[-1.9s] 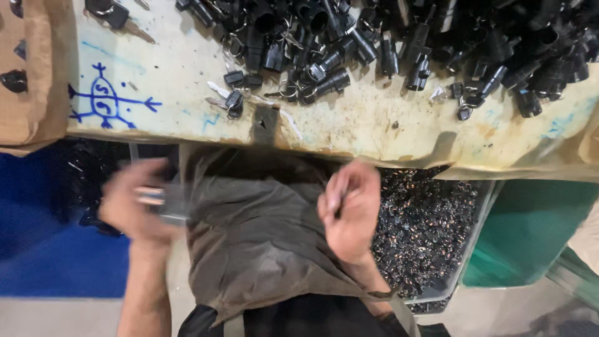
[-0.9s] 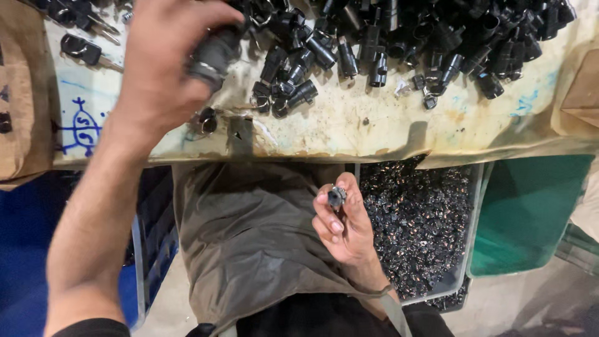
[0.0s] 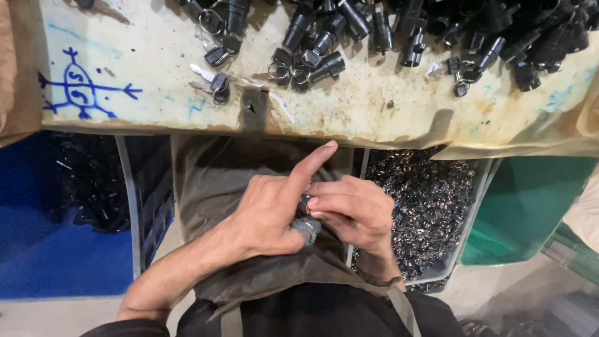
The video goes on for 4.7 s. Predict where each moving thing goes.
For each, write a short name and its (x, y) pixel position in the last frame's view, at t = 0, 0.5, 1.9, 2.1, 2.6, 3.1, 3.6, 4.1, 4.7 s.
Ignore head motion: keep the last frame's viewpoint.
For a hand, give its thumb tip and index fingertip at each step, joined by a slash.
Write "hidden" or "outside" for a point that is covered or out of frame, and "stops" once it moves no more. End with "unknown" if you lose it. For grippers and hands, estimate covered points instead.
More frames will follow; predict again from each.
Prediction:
black lock barrel with keys: (238, 17) (238, 17) (266, 187) (302, 196) (312, 216) hidden hidden hidden hidden
black lock barrel with keys: (327, 67) (327, 67) (327, 67) (327, 67) (327, 67) (327, 67) (327, 67) (310, 127) (292, 188)
small round switch insert: hidden hidden (349, 172) (335, 199) (319, 217) hidden hidden hidden hidden
small round switch insert: hidden hidden hidden hidden hidden hidden (332, 177) (368, 185) (345, 208)
left hand: (301, 223)/(322, 140) (294, 231)/(328, 145) (310, 181)/(295, 162) (319, 211)/(320, 154) (317, 230)/(337, 163) (281, 253)/(322, 173) (127, 160)/(97, 152) (316, 30)/(320, 0) (309, 205)/(306, 170)
right hand: (309, 212)/(316, 200) (306, 214)/(305, 203) (363, 182)/(351, 157) (350, 206)/(346, 196) (314, 215)/(326, 209) (303, 226)/(300, 218) (348, 172)/(321, 165) (378, 188)/(375, 170) (356, 217)/(362, 203)

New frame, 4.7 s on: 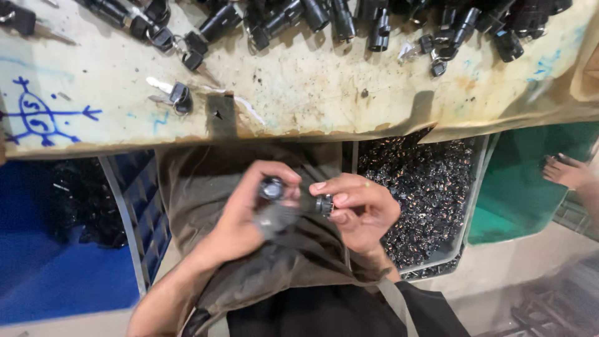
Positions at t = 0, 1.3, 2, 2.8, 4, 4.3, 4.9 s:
black lock barrel with keys: (342, 20) (342, 20) (199, 128) (77, 222) (49, 237) (49, 227) (55, 215)
small round switch insert: hidden hidden (422, 185) (409, 166) (400, 163) (399, 165) (405, 166)
left hand: (290, 204)/(282, 170) (181, 194)/(113, 154) outside (16, 235)/(79, 227) outside/(44, 232) outside/(41, 216) (40, 209)/(65, 194)
right hand: (336, 212)/(342, 197) (387, 150)/(416, 143) (437, 161)/(430, 157) (422, 154)/(412, 145) (411, 148)/(400, 142) (410, 153)/(400, 148) (413, 158)/(403, 150)

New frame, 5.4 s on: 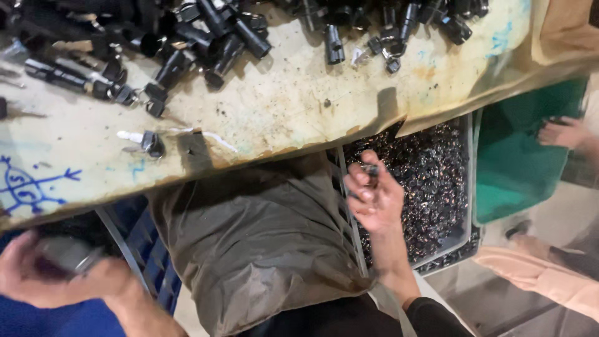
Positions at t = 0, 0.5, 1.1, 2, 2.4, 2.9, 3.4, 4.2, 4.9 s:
black lock barrel with keys: (56, 262) (162, 64) (251, 216) (201, 229) (244, 221) hidden hidden hidden hidden
black lock barrel with keys: hidden hidden (64, 71) (64, 71) (64, 71) (64, 71) (64, 71) (110, 229) (266, 233)
small round switch insert: (371, 171) (343, 182) (275, 197) (290, 201) (286, 216) hidden hidden hidden hidden
small round switch insert: hidden hidden hidden hidden hidden hidden (290, 186) (292, 197) (270, 229)
left hand: (42, 237)/(2, 236) (162, 100)/(150, 66) (266, 212)/(256, 182) (239, 220)/(225, 198) (271, 223)/(244, 199) (273, 266)/(276, 179) (72, 232)/(47, 229) (116, 254)/(119, 209) (276, 250)/(272, 175)
right hand: (383, 168)/(370, 162) (344, 195)/(340, 175) (296, 182)/(282, 179) (304, 199)/(290, 180) (297, 222)/(300, 208) (279, 236)/(269, 228) (303, 173)/(274, 172) (311, 195)/(306, 189) (279, 233)/(274, 227)

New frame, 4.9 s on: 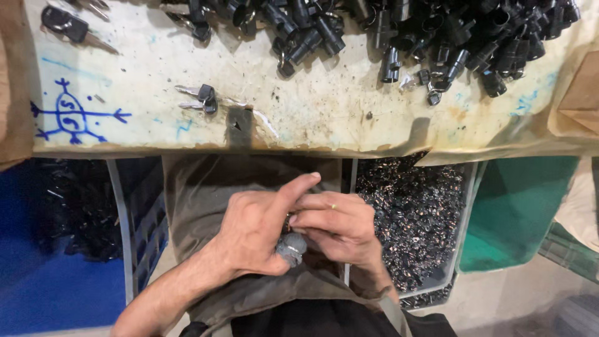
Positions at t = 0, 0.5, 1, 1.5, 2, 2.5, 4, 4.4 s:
black lock barrel with keys: hidden hidden hidden (215, 29) (238, 60) (259, 219) hidden hidden
small round switch insert: hidden hidden (339, 166) (318, 172) (327, 176) (322, 197) hidden hidden
left hand: (291, 243)/(312, 170) (125, 181)/(74, 166) (111, 23)/outside outside (204, 71)/(218, 52) (295, 230)/(288, 203) (126, 30)/(110, 12) (131, 15)/outside
right hand: (298, 227)/(299, 219) (336, 171)/(331, 166) (348, 162)/(333, 158) (335, 177)/(313, 157) (342, 183)/(332, 165) (337, 205)/(340, 187) (342, 194)/(327, 184) (337, 187)/(324, 176)

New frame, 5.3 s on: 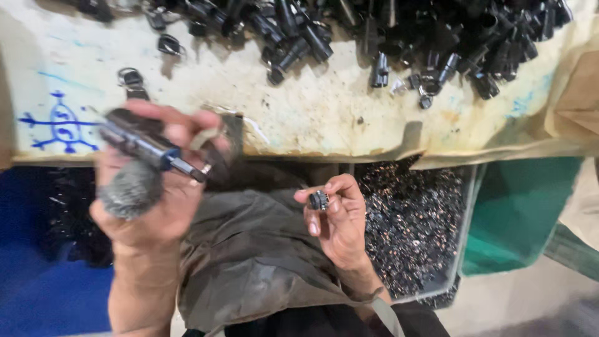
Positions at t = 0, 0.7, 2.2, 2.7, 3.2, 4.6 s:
black lock barrel with keys: (145, 142) (271, 206) hidden hidden hidden hidden
small round switch insert: (318, 199) (313, 213) hidden hidden hidden hidden
small round switch insert: hidden hidden hidden hidden (439, 209) (310, 222)
left hand: (119, 199)/(148, 121) (287, 216)/(279, 184) (58, 80)/(29, 11) unknown
right hand: (337, 200)/(331, 191) (321, 224)/(346, 206) (389, 167)/(417, 168) (376, 182)/(399, 175) (453, 204)/(455, 192) (318, 230)/(319, 217)

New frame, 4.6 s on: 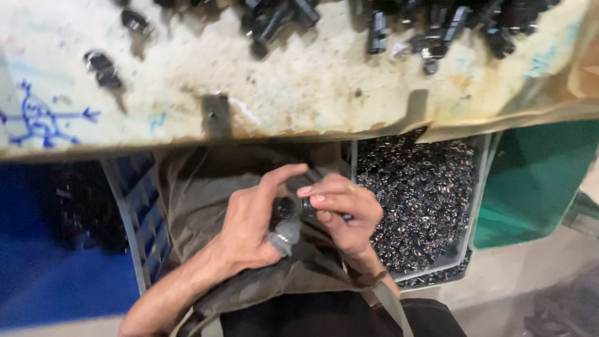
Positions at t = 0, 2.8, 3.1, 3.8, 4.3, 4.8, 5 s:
black lock barrel with keys: hidden outside (143, 123) hidden hidden hidden hidden
small round switch insert: hidden hidden hidden hidden (292, 177) (306, 188) (304, 184)
left hand: (295, 225)/(297, 169) outside (58, 178)/(175, 132) (279, 241)/(301, 155) (77, 186)/(47, 176) outside outside
right hand: (316, 212)/(316, 198) (334, 170)/(323, 166) (334, 178)/(327, 169) (290, 214)/(287, 204) (305, 164)/(279, 158) (319, 190)/(316, 180) (322, 181)/(316, 175)

